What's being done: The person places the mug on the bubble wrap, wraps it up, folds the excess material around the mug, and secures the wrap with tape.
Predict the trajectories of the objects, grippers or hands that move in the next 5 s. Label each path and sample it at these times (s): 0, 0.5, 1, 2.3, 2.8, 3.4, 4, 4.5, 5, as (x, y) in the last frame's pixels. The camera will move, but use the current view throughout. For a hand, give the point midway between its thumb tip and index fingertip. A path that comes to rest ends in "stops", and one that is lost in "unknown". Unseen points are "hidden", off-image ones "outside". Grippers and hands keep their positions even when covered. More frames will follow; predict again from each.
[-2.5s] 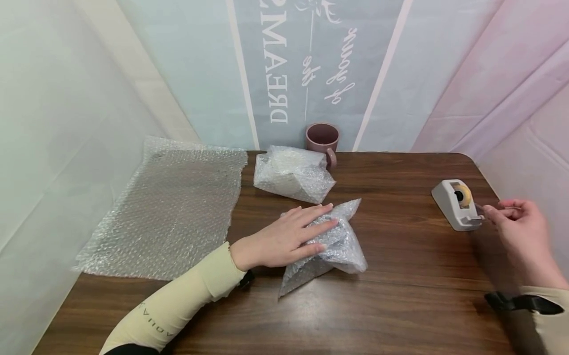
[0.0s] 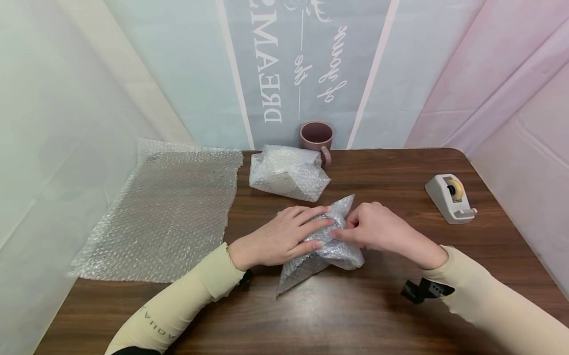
right hand: (351, 241) (358, 242) (346, 245) (347, 239) (353, 233) (347, 243) (342, 244) (341, 241) (338, 242)

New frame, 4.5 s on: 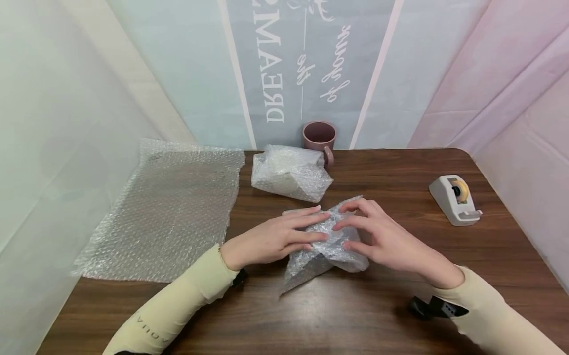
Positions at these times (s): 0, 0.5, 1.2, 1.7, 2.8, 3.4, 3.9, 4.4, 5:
dark mug wrapped in bubble wrap: (328, 241) (335, 242) (360, 211) (375, 194) (379, 163) (377, 166) (373, 173) (359, 213) (325, 261)
bubble wrap sheet: (170, 210) (170, 210) (170, 210) (170, 210) (168, 214) (194, 218) stops
left hand: (324, 247) (340, 234) (297, 215) (238, 213) (197, 223) (221, 216) (218, 216) (224, 214) (300, 251)
right hand: (344, 242) (340, 243) (372, 214) (386, 193) (392, 159) (392, 165) (388, 173) (377, 224) (348, 273)

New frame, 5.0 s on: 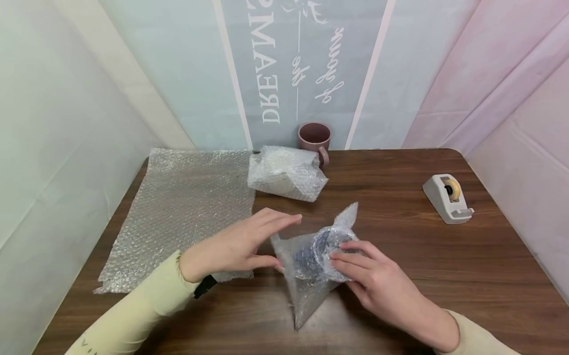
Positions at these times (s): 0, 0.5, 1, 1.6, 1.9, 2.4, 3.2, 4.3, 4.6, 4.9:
dark mug wrapped in bubble wrap: (320, 258) (327, 261) (331, 261) (326, 258) (327, 257) (327, 257) (333, 260) stops
left hand: (295, 249) (315, 268) (319, 256) (324, 246) (329, 245) (331, 245) (339, 254) stops
right hand: (342, 270) (345, 273) (373, 252) (337, 281) (347, 271) (345, 260) (348, 253) (479, 204) (471, 203) (471, 201)

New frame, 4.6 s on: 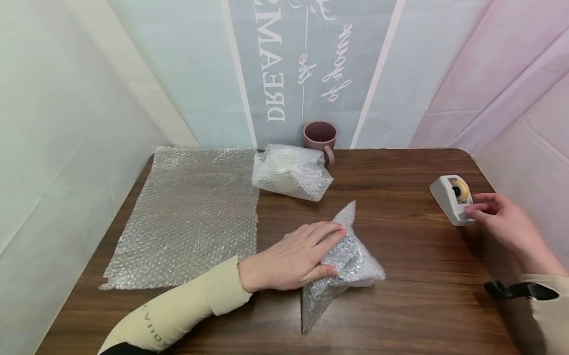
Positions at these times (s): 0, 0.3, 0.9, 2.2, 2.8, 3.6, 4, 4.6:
strip of clear tape: hidden (467, 208) (476, 218) (346, 240) (344, 239) (351, 234) stops
right hand: (480, 205) (480, 202) (487, 223) (354, 250) (356, 244) (359, 237) stops

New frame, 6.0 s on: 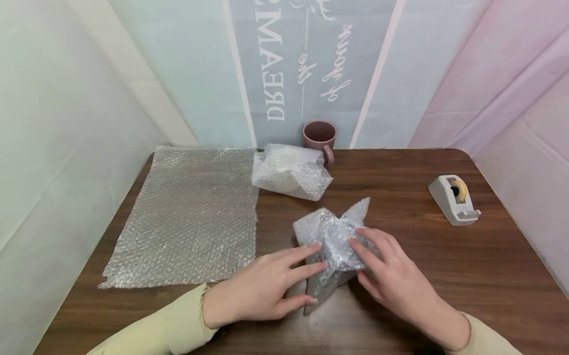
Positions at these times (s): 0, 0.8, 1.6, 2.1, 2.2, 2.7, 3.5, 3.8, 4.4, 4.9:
dark mug wrapped in bubble wrap: (333, 248) (367, 205) (382, 167) (384, 161) stops
bubble wrap sheet: (191, 213) (191, 213) (190, 214) (193, 215) (195, 217) (210, 246) (265, 260) (281, 262) (323, 265) (330, 265)
left hand: (327, 286) (303, 242) (230, 228) (212, 228) (214, 229) (234, 243) (282, 260) (278, 260) (256, 252) (263, 250)
right hand: (360, 256) (399, 208) (408, 169) (406, 159) (406, 160) (399, 175) (328, 244) (348, 247) (390, 248) (393, 227)

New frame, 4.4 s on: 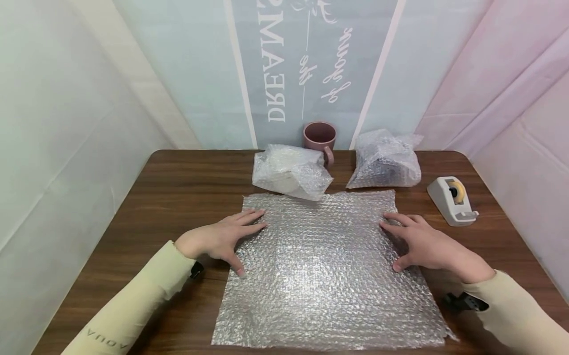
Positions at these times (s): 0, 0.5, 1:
right hand: (392, 248) (394, 227) unknown

